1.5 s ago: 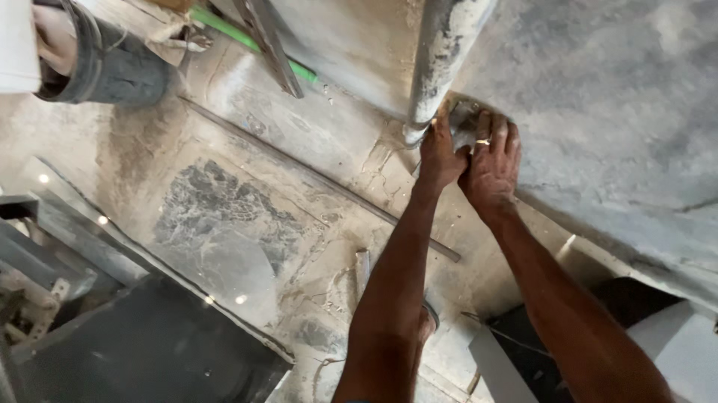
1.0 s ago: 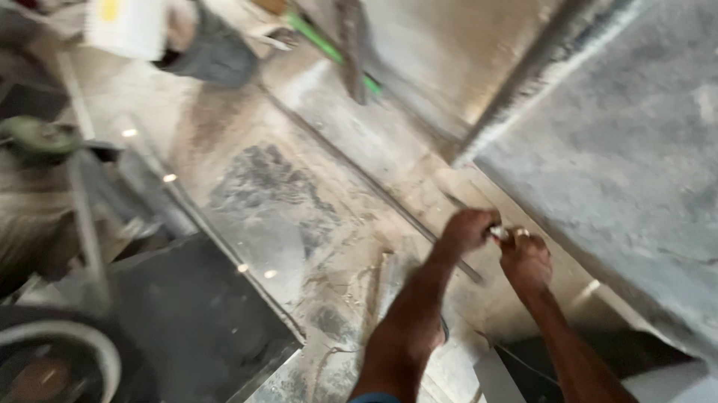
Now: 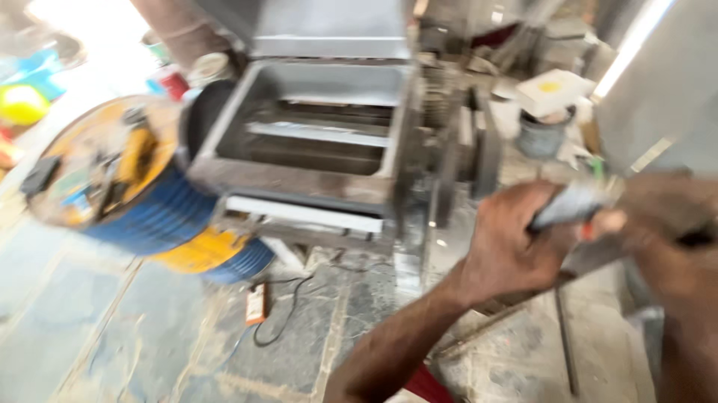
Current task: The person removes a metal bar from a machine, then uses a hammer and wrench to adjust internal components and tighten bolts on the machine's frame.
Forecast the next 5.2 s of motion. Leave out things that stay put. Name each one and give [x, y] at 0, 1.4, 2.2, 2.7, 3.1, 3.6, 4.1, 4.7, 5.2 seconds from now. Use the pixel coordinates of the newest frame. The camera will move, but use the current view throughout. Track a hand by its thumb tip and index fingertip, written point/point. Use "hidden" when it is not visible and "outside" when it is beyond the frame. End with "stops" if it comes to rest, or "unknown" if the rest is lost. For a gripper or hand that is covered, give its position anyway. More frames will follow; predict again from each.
beveled steel blade with holes: [606, 224] [202, 92] [256, 90] [321, 121] [311, 113] [289, 100] [263, 106] [281, 111] [270, 111]
left hand: [578, 218]/[581, 189] [162, 50]/[186, 45] [223, 76]/[253, 84] [275, 134]/[294, 132] [292, 153]/[301, 144] [295, 161]/[304, 157] [256, 143]/[279, 133] [262, 144]/[285, 136] [252, 140]/[272, 130]
right hand: [609, 212]/[598, 209] [217, 76]/[242, 59] [278, 58]/[302, 77] [342, 157]/[355, 150] [333, 136]/[347, 124] [283, 104]/[296, 100] [278, 118]/[291, 111] [301, 137]/[312, 131] [292, 133]/[304, 125]

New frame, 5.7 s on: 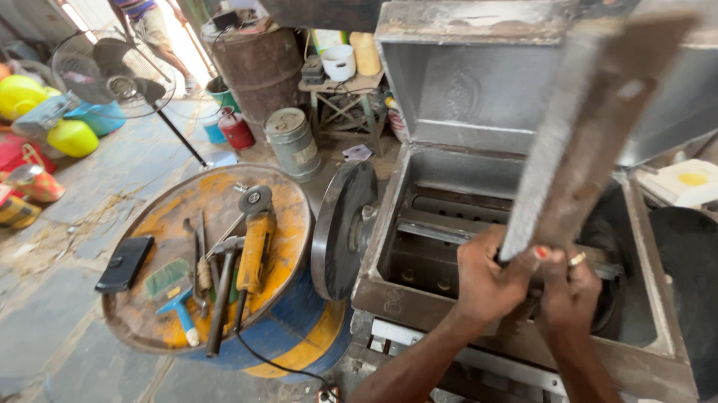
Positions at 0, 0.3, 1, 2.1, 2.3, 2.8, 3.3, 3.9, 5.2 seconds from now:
beveled steel blade with holes: [541, 229] [475, 230] [451, 267] [457, 265] stops
long flat pale metal bar: [482, 362] [482, 362] [482, 362] [482, 362] [482, 362] [482, 362] [484, 363] [486, 367] [482, 377]
left hand: [541, 251]/[532, 251] [480, 231]/[481, 231] [445, 248]/[446, 248] [460, 271]/[454, 259] [461, 276]/[461, 266] [469, 346]/[470, 338] [446, 362]/[442, 353] [456, 366]/[453, 345] [461, 342]/[455, 336]
right hand: [554, 256]/[537, 254] [500, 233]/[491, 243] [453, 243]/[460, 252] [512, 296]/[516, 291] [513, 298]/[520, 289] [596, 390]/[598, 387] [543, 392]/[533, 381] [540, 362]/[529, 348] [529, 363]/[530, 357]

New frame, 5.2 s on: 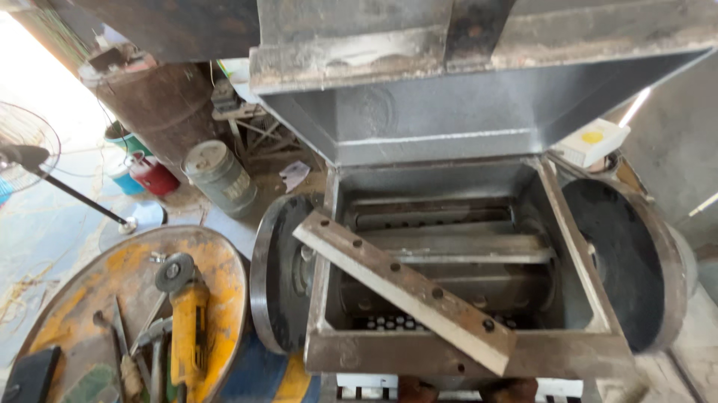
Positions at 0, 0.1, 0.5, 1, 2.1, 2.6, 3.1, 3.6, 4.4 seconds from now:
long flat pale metal bar: [460, 386] [466, 389] outside outside [561, 312] [579, 313] [607, 326] stops
left hand: [432, 354]/[426, 348] [430, 355]/[425, 350] [435, 394]/[442, 393] outside [629, 401]/[632, 402] [600, 394]/[592, 327] outside outside outside
right hand: [499, 359]/[499, 350] [511, 357]/[506, 350] outside/[535, 400] [663, 362]/[655, 368] [563, 246]/[585, 256] [555, 227]/[579, 232] [655, 304]/[655, 298] outside outside

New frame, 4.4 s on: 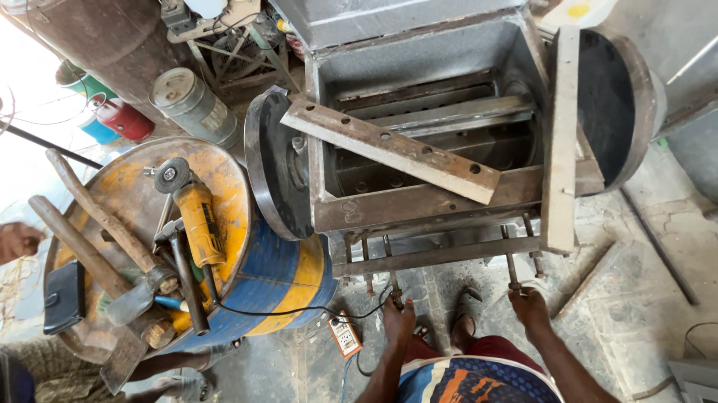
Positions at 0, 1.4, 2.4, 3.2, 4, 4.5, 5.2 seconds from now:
left hand: [409, 298]/[398, 292] [379, 249]/[370, 232] [353, 282]/[351, 266] [364, 252]/[361, 244] [476, 245]/[468, 232] [472, 238]/[467, 236] [473, 242]/[471, 245]
right hand: [510, 292]/[514, 289] [384, 258]/[375, 241] [368, 267]/[362, 249] [393, 263]/[391, 256] [487, 217]/[502, 208] [485, 217]/[509, 200] [487, 220]/[503, 208]

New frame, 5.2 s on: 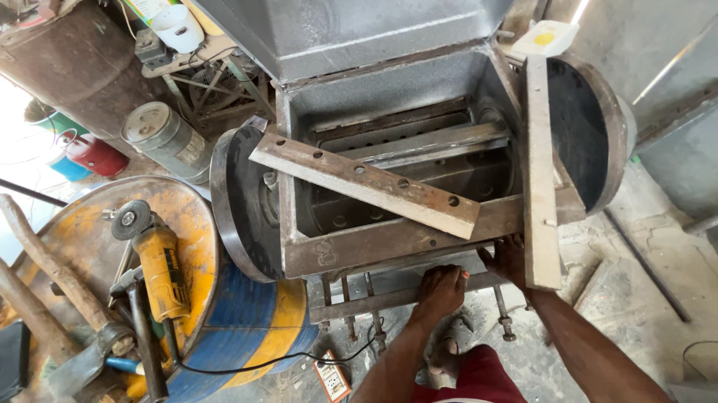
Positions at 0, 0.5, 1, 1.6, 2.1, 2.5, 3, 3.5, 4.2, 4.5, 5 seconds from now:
beveled steel blade with holes: [365, 184] [365, 184] [365, 184] [365, 184] [365, 184] [365, 184] [365, 195] [321, 140] [427, 119] [441, 130] [441, 159]
left hand: [465, 275]/[462, 278] [418, 298]/[415, 296] [388, 331]/[386, 321] [385, 313]/[384, 308] [437, 240]/[435, 231] [384, 201]/[348, 192] [345, 181]/[346, 181] [329, 155]/[333, 156] [403, 141]/[405, 107] [424, 158]/[419, 135] [440, 177]/[437, 166]
right hand: [477, 248]/[494, 235] [421, 287]/[418, 274] [370, 285]/[370, 270] [373, 294]/[372, 279] [536, 181]/[554, 166] [406, 178]/[412, 163] [363, 181]/[372, 188] [359, 163]/[366, 176] [411, 148]/[402, 149] [424, 163]/[417, 168] [458, 167]/[442, 133]

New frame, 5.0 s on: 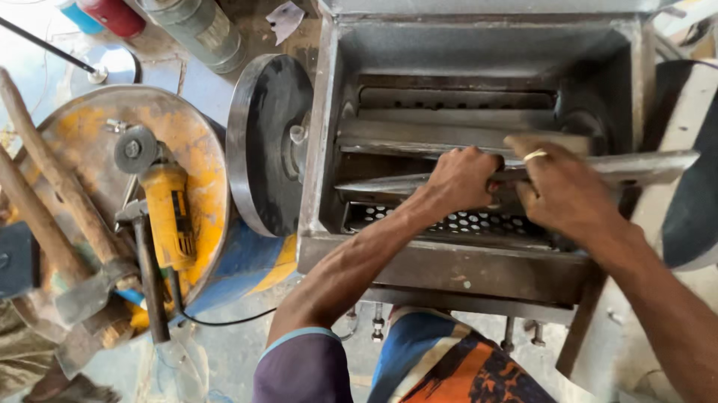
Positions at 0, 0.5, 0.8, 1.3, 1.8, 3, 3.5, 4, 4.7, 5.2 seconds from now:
beveled steel blade with holes: [505, 177] [479, 176] [464, 198] [449, 230] [444, 224] [440, 223] [444, 225] [442, 227] [427, 222] [427, 222]
long flat pale metal bar: [651, 218] [651, 218] [651, 218] [651, 218] [651, 218] [651, 218] [651, 218] [651, 218] [651, 218] [607, 208]
left hand: [492, 184]/[491, 169] [466, 196]/[463, 182] [462, 203]/[461, 195] [451, 234]/[455, 227] [448, 232]/[449, 222] [420, 226]/[427, 207] [424, 228]/[423, 214] [416, 224]/[420, 218] [513, 195]/[509, 187] [612, 183]/[597, 179]
right hand: [522, 188]/[515, 135] [497, 183]/[495, 172] [496, 207]/[489, 194] [482, 233]/[469, 222] [474, 228]/[467, 219] [471, 226]/[461, 217] [471, 227]/[464, 221] [471, 225]/[467, 221] [541, 160]/[542, 157] [591, 194]/[621, 200]

